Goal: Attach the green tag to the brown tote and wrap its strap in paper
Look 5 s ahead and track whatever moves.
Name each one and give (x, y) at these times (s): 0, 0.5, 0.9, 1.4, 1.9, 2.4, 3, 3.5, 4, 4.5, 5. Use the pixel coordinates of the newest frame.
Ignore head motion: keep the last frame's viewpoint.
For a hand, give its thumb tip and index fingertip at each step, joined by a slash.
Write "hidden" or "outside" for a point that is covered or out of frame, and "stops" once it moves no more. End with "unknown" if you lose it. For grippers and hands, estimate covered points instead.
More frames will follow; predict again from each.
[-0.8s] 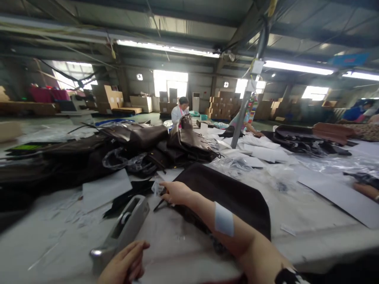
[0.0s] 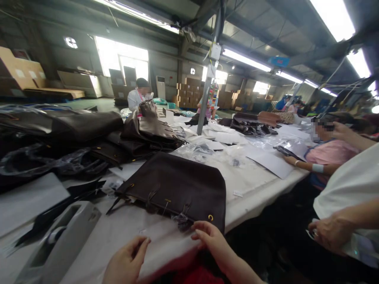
dark brown leather tote bag: (175, 188) (192, 182) (195, 180) (195, 175) (190, 179) (189, 180) (193, 178) (193, 181) (192, 181) (198, 179) (195, 181)
left hand: (149, 242)/(148, 246) (163, 215)/(164, 219) (157, 204)/(159, 209) (173, 201)/(172, 206) (171, 206)/(171, 209) (171, 205)/(171, 207) (183, 211)/(184, 215) (184, 214)/(184, 219) (184, 213)/(184, 219) (185, 212)/(189, 215) (185, 213)/(186, 217)
right hand: (196, 230)/(194, 226) (210, 216)/(206, 214) (211, 215)/(208, 214) (197, 213)/(191, 209) (193, 218)/(185, 211) (193, 221)/(188, 214) (199, 219)/(198, 212) (190, 222)/(191, 220) (190, 236)/(183, 228) (199, 223)/(196, 216) (198, 218)/(195, 219)

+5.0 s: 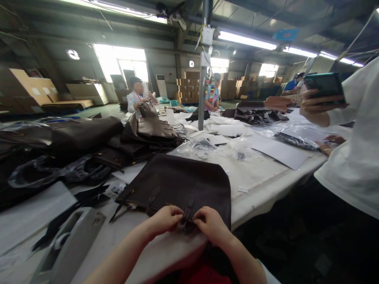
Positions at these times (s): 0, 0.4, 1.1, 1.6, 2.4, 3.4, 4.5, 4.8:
green and black hang tag: hidden (167, 246) (174, 222) (172, 224) hidden hidden hidden hidden
left hand: (182, 215)/(183, 220) (174, 232)/(175, 232) (172, 213)/(174, 203) (169, 211)/(170, 213) (177, 212)/(178, 210) (181, 206)/(181, 209) (180, 207)/(180, 213) (181, 206)/(181, 213)
right hand: (196, 220)/(193, 221) (196, 218)/(193, 217) (185, 207)/(184, 209) (182, 206)/(182, 209) (180, 208)/(180, 212) (183, 206)/(184, 211) stops

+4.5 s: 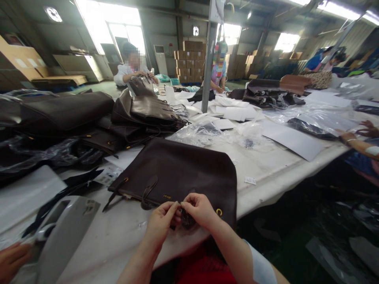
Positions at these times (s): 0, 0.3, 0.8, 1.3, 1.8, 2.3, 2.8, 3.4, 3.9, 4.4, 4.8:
dark brown leather tote bag: (179, 174) (179, 174) (179, 175) (177, 176) (177, 176) (168, 184) (162, 187) (172, 188) (175, 189) (164, 182) (163, 186)
green and black hang tag: hidden hidden hidden hidden (168, 227) (165, 228) (174, 214) (189, 191) stops
left hand: (180, 204)/(179, 208) (180, 204)/(180, 209) (180, 203)/(179, 212) (182, 204)/(180, 212) (160, 201)/(164, 205) (170, 228)/(170, 223) (174, 186)/(180, 180) (139, 217)/(153, 192) (137, 202)/(153, 187) (146, 210)/(155, 192) (202, 228)/(211, 216)
right hand: (183, 204)/(184, 208) (183, 204)/(184, 208) (183, 205)/(183, 210) (184, 205)/(184, 211) (192, 203)/(190, 196) (194, 233)/(190, 213) (225, 228)/(222, 224) (212, 259)/(207, 257) (251, 234)/(243, 227) (227, 183)/(227, 184) (229, 174)/(228, 178)

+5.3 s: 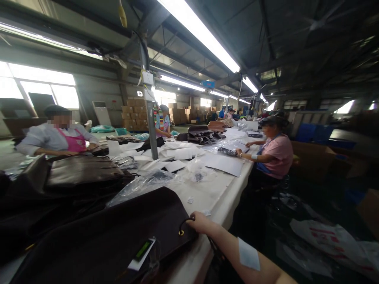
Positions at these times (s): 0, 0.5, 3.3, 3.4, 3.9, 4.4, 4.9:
dark brown leather tote bag: (110, 241) (101, 275) (92, 267) stops
white wrapping paper sheet: hidden hidden (162, 197) (160, 235) outside outside outside
right hand: (187, 224)/(191, 220) outside (184, 199)/(182, 199) (189, 232)/(186, 233) outside/(202, 273) (185, 283)/(190, 252) (176, 268)/(181, 244)

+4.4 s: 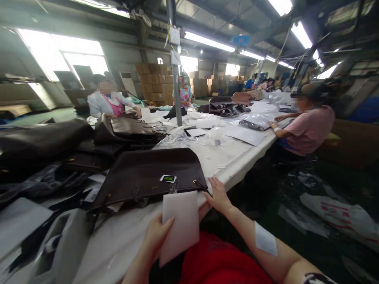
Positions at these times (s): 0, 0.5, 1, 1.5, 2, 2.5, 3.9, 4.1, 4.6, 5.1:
white wrapping paper sheet: (180, 225) (180, 216) (188, 237) (202, 234) (216, 219) (221, 216) (199, 221) (193, 225) (182, 223) (173, 214)
left hand: (174, 218)/(172, 215) (172, 212)/(174, 213) (186, 225)/(184, 228) (197, 218)/(197, 223) (204, 211)/(208, 212) (208, 205)/(212, 208) (197, 213)/(197, 217) (194, 208)/(192, 210) (181, 206)/(179, 208) (180, 223)/(169, 217)
right hand: (204, 194)/(208, 181) (198, 188)/(201, 178) (211, 197)/(217, 184) (216, 205)/(216, 208) (229, 242)/(223, 218) (232, 256)/(226, 224) (202, 217)/(196, 214) (201, 212)/(203, 205) (193, 210)/(184, 204) (187, 210)/(185, 208)

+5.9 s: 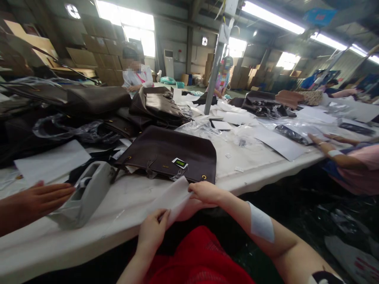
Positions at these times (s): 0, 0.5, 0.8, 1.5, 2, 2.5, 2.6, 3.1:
white wrapping paper sheet: (172, 202) (174, 201) (174, 200) (182, 197) (179, 207) (182, 210) (184, 210) (197, 214)
left hand: (167, 212)/(168, 214) (167, 209)/(166, 214) (166, 212)/(165, 213) (178, 214)/(182, 200) (179, 218)/(184, 207) (177, 199)/(172, 208) (179, 199)/(178, 216) (200, 214)/(202, 214)
right hand: (191, 198)/(190, 193) (185, 209)/(184, 196) (186, 208)/(185, 199) (186, 202)/(187, 200) (186, 199)/(185, 199) (186, 193)/(187, 195) (186, 193)/(187, 195) (196, 196)/(194, 194)

